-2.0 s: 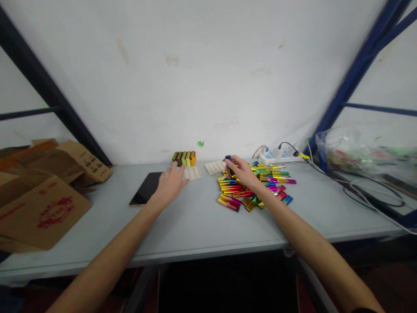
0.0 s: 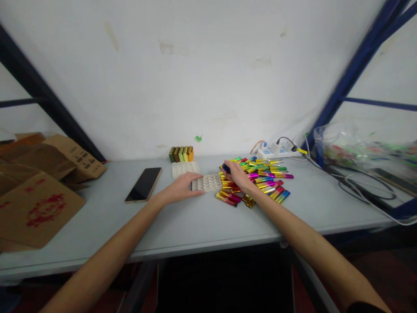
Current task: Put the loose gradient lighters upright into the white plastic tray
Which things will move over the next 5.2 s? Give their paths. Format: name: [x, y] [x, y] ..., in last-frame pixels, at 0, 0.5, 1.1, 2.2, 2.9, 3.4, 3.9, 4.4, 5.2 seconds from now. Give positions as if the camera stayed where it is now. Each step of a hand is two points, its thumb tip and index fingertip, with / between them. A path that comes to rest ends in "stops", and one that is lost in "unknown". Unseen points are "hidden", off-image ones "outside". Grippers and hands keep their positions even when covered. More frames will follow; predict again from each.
blue-gold gradient lighter: [227, 170] [230, 168] [223, 169] [191, 175] stops
left hand: [204, 192]/[203, 178] [205, 192]/[202, 176] [200, 194]/[196, 178] [200, 196]/[196, 181] [200, 196]/[195, 181] [196, 195]/[191, 181] [195, 195]/[187, 183] stops
right hand: [223, 161]/[228, 173] [227, 162]/[229, 170] [221, 160]/[219, 172] [189, 177]/[193, 173] [230, 177]/[229, 173] [233, 197]/[237, 193] [236, 193]/[240, 191] [249, 173]/[251, 174] [276, 192]/[278, 188]

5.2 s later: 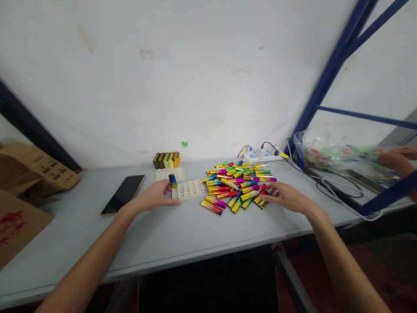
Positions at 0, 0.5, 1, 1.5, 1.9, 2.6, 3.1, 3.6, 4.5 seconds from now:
blue-gold gradient lighter: hidden [266, 198] [266, 191] [227, 176] [202, 165] [204, 177] [193, 181] [185, 184] [180, 185]
right hand: [260, 196]/[263, 193] [255, 202]/[263, 185] [261, 196]/[260, 186] [224, 175]/[225, 182] [193, 163]/[203, 172] [194, 174]/[203, 183] [187, 182]/[189, 184] [183, 184]/[185, 187] [181, 188]/[184, 185]

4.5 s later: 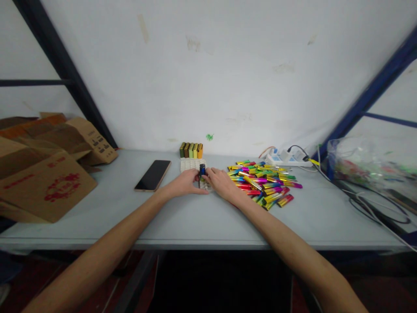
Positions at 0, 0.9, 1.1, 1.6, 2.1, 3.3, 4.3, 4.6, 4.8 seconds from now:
white plastic tray: [210, 185] [213, 182] [212, 183] [215, 182] [216, 180] stops
left hand: [208, 193]/[199, 182] [204, 193]/[195, 181] [203, 184]/[199, 171] [208, 174]/[205, 171] [209, 173]/[205, 171] [211, 189]/[204, 178] stops
right hand: [203, 177]/[206, 175] [229, 197]/[234, 193] [228, 196]/[235, 193] [228, 188]/[234, 189] [228, 188]/[234, 188] [228, 178]/[225, 169] [248, 165]/[244, 167] [252, 173]/[251, 173] [245, 187]/[246, 183]

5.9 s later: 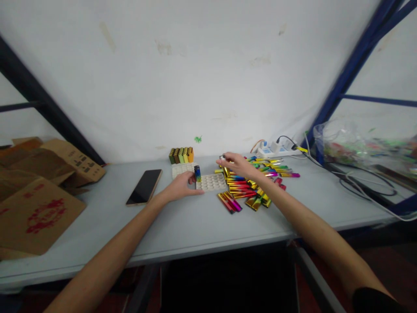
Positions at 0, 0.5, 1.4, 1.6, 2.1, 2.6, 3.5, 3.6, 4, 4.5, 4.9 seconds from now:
silver-gold gradient lighter: [224, 163] [221, 171] [222, 174] [221, 174] [214, 179] [198, 178] stops
red-gold gradient lighter: [225, 203] [225, 203] [225, 203] [225, 203] [225, 203] [225, 203] [225, 203] [225, 203] [225, 204] [220, 188] [220, 169]
right hand: [217, 162]/[227, 168] [216, 169]/[219, 177] [218, 166]/[222, 179] [218, 163]/[215, 176] [209, 173]/[215, 177] [198, 174]/[204, 176] [210, 180]/[212, 180] [218, 183]/[219, 184] [219, 204]/[224, 197] [215, 183]/[222, 185] [220, 169]/[226, 169]

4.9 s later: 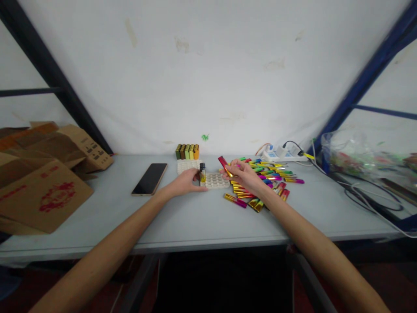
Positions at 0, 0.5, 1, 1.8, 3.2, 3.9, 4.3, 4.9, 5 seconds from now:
red-gold gradient lighter: [225, 167] [227, 169] [233, 174] [231, 175] [204, 178] stops
magenta-gold gradient lighter: [235, 201] [235, 201] [235, 201] [235, 201] [235, 201] [235, 201] [233, 199] [233, 166] [230, 171]
right hand: [226, 167]/[232, 168] [222, 169]/[225, 176] [229, 165]/[235, 178] [227, 165]/[231, 180] [202, 178]/[205, 178] [225, 183]/[228, 185] [229, 201]/[232, 200] [226, 169]/[226, 171] [226, 169]/[228, 175]

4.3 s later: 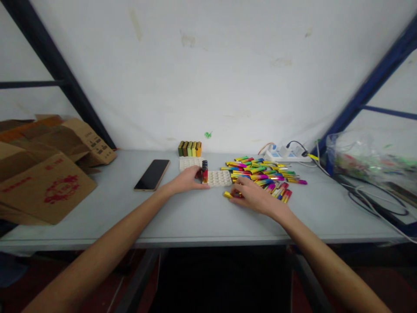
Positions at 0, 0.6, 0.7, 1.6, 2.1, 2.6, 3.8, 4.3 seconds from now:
magenta-gold gradient lighter: [235, 197] [236, 164] [233, 169] [237, 172] [235, 173] [235, 171] [206, 177] [206, 178]
right hand: [230, 199]/[233, 198] [229, 167]/[228, 169] [228, 167]/[230, 174] [228, 165]/[236, 178] [228, 171]/[234, 179] [225, 168]/[231, 176] [204, 178]/[208, 177] [204, 182]/[209, 180]

